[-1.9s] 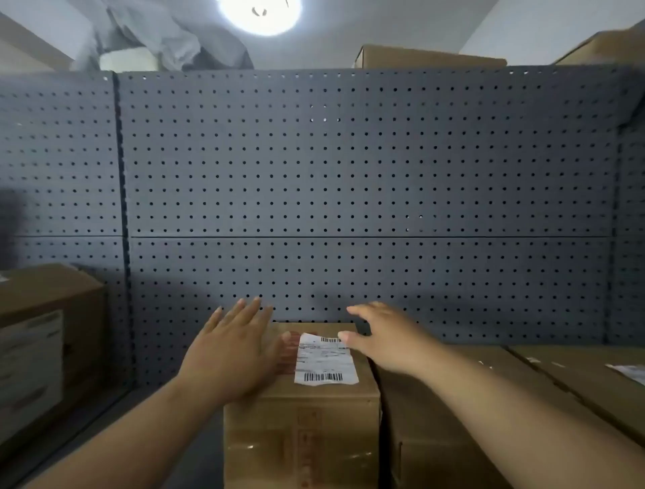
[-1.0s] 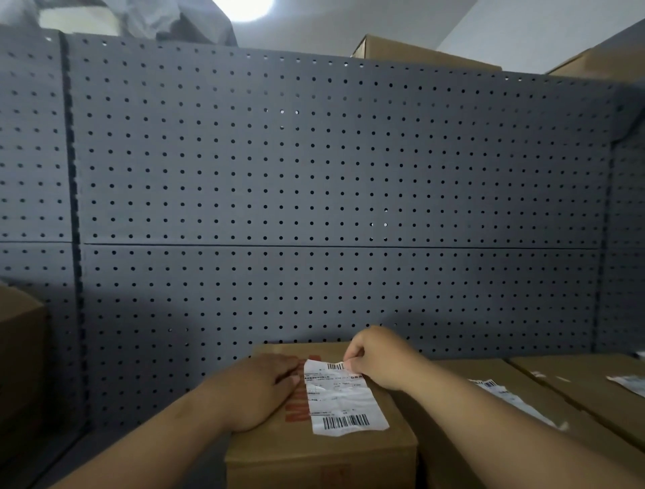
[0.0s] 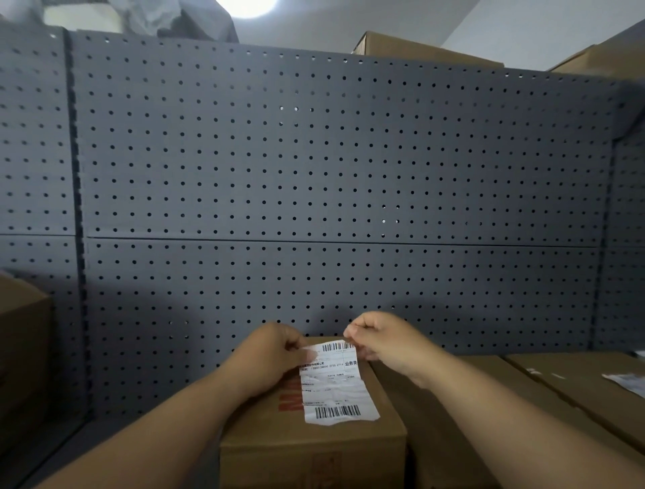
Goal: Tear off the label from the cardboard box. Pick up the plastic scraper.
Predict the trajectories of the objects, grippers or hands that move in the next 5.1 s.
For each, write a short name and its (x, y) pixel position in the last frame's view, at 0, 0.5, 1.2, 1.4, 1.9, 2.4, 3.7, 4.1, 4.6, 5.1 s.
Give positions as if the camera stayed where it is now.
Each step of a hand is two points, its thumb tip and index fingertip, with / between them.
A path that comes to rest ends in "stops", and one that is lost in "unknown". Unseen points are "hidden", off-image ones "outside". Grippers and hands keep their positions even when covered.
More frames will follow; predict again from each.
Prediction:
white barcode shipping label: (336, 383) (335, 380) (305, 328) (290, 299) (308, 288) (470, 296) outside outside outside outside
left hand: (317, 350)/(313, 361) (313, 346)/(307, 352) (291, 308)/(292, 312) (277, 289)/(278, 285) (292, 265)/(285, 275) (432, 268)/(426, 277) outside outside outside outside
right hand: (346, 329)/(339, 340) (353, 369)/(343, 361) (352, 378)/(343, 363) (353, 378)/(344, 362) (368, 352)/(357, 339) (545, 333)/(528, 312) outside outside outside outside

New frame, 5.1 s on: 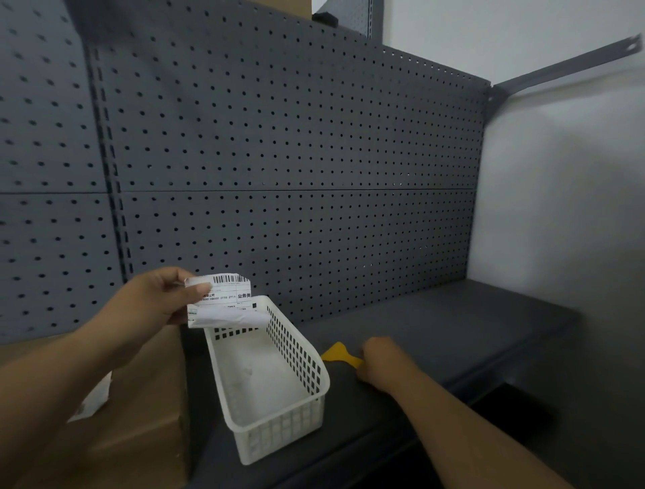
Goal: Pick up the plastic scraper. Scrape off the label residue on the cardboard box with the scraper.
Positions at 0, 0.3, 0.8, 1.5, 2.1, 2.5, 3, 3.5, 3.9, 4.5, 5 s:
white barcode shipping label: (222, 300) (215, 303) (161, 296) outside hidden hidden hidden hidden hidden outside outside
yellow plastic scraper: (345, 356) (349, 354) (326, 289) outside outside hidden hidden hidden outside outside outside
left hand: (207, 285)/(207, 293) (199, 288)/(198, 297) (145, 280)/(141, 291) outside unknown
right hand: (365, 368)/(371, 367) (369, 369)/(374, 365) (349, 313)/(362, 310) (52, 322)/(89, 313) outside outside outside outside outside outside outside

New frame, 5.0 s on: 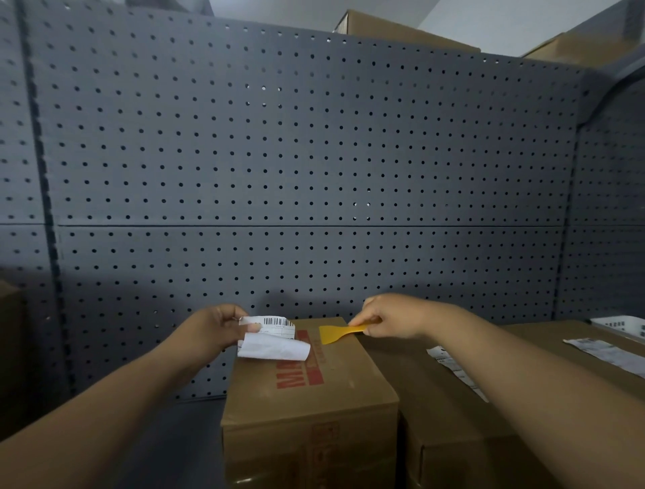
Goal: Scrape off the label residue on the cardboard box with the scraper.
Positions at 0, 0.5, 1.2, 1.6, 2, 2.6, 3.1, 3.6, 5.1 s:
white barcode shipping label: (270, 338) (256, 304) (259, 309) (266, 312) (272, 316) (262, 318) (251, 318) (257, 317) (477, 312)
yellow plastic scraper: (342, 332) (353, 332) (344, 339) (347, 351) (352, 359) (359, 360) (346, 334) (343, 334) (556, 312)
left hand: (260, 327)/(255, 334) (245, 292)/(242, 299) (249, 296)/(245, 303) (255, 299)/(253, 307) (260, 306)/(259, 314) (251, 305)/(246, 314) (239, 306)/(238, 314) (245, 305)/(243, 313) (466, 299)/(463, 305)
right hand: (360, 327)/(345, 325) (372, 327)/(357, 326) (366, 334)/(349, 333) (373, 344)/(353, 342) (377, 353)/(355, 350) (383, 350)/(361, 350) (366, 331)/(351, 332) (363, 333)/(348, 334) (588, 317)/(556, 308)

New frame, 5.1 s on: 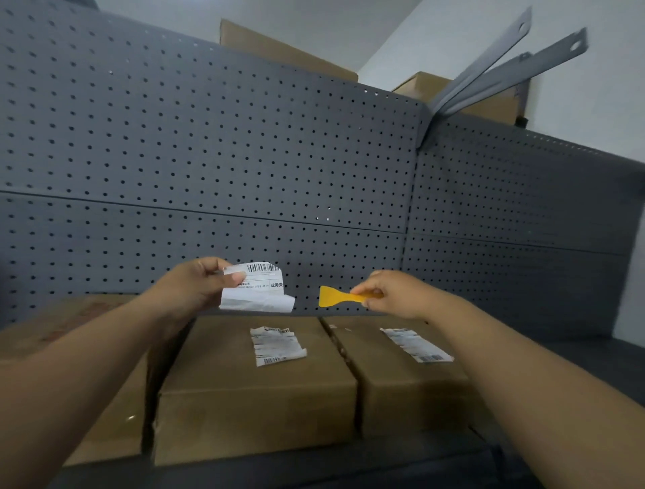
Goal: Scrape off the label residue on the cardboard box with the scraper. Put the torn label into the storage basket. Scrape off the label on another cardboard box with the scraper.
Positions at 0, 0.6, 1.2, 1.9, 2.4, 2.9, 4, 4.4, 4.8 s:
white barcode shipping label: (254, 287) (364, 291) (486, 305) (523, 327) (517, 347) (505, 358) (520, 377) hidden hidden
yellow plastic scraper: (342, 296) (434, 305) (528, 318) (555, 315) (553, 318) (548, 317) (511, 310) (435, 305) (341, 305)
left hand: (243, 275)/(243, 280) (342, 282)/(339, 287) (456, 293)/(454, 296) (494, 318)/(492, 316) (496, 331)/(490, 333) (485, 343)/(480, 337) (450, 307)/(446, 313) (352, 300)/(349, 301) (242, 307)/(234, 298)
right hand: (360, 301)/(346, 294) (451, 310)/(436, 303) (548, 325)/(530, 317) (575, 323)/(559, 314) (574, 325)/(555, 316) (568, 325)/(551, 317) (530, 318)/(513, 310) (454, 310)/(437, 301) (359, 311)/(346, 307)

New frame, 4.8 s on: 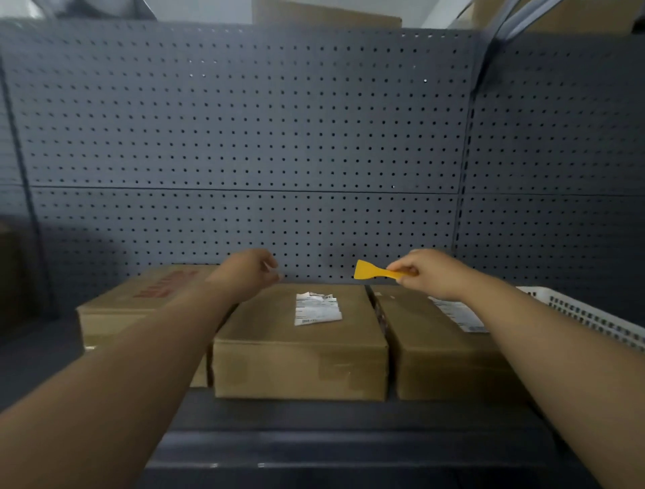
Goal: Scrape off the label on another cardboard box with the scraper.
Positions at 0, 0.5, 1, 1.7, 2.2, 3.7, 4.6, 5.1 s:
yellow plastic scraper: (377, 271) (346, 279) (371, 276) (362, 274) (370, 277) (362, 276) stops
left hand: (281, 273)/(275, 265) (275, 284)/(274, 279) (304, 294)/(299, 292) (306, 292)/(299, 297) (315, 291)/(313, 297) (313, 295)/(311, 297) (310, 289)/(312, 286) (306, 272)/(310, 277)
right hand: (395, 277)/(382, 273) (359, 287)/(352, 281) (385, 283)/(377, 275) (376, 278)/(367, 272) (383, 282)/(374, 277) (375, 281)/(366, 272) (369, 282)/(360, 275) (374, 282)/(365, 276)

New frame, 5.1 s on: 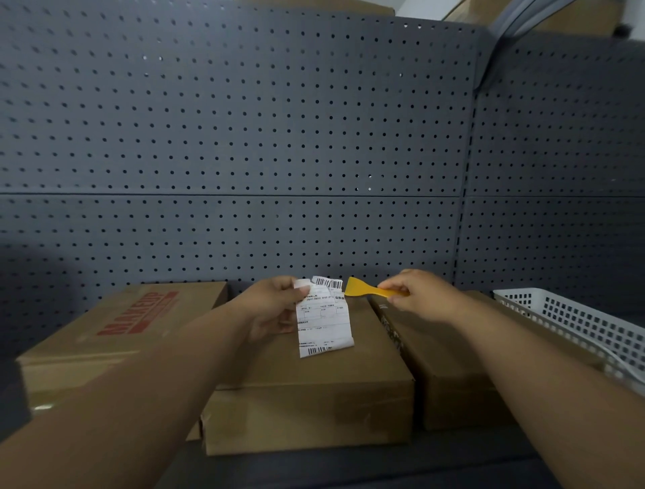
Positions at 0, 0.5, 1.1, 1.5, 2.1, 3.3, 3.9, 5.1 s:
yellow plastic scraper: (368, 289) (371, 297) (372, 299) (372, 298) (371, 301) (347, 322) (320, 320) (352, 337)
crumpled white shipping label: (324, 318) (323, 313) (324, 313) (326, 315) (324, 315) (268, 270) (275, 270) (285, 277)
left hand: (309, 289)/(314, 294) (309, 289)/(316, 291) (312, 282)/(311, 289) (318, 319)/(319, 289) (306, 301)/(312, 311) (251, 264)/(258, 272) (258, 266)/(262, 277) (269, 278)/(272, 286)
right hand: (386, 296)/(373, 289) (388, 304)/(375, 300) (388, 306)/(378, 307) (390, 305)/(376, 305) (385, 308)/(371, 301) (363, 319)/(351, 317) (338, 316)/(327, 311) (372, 334)/(354, 330)

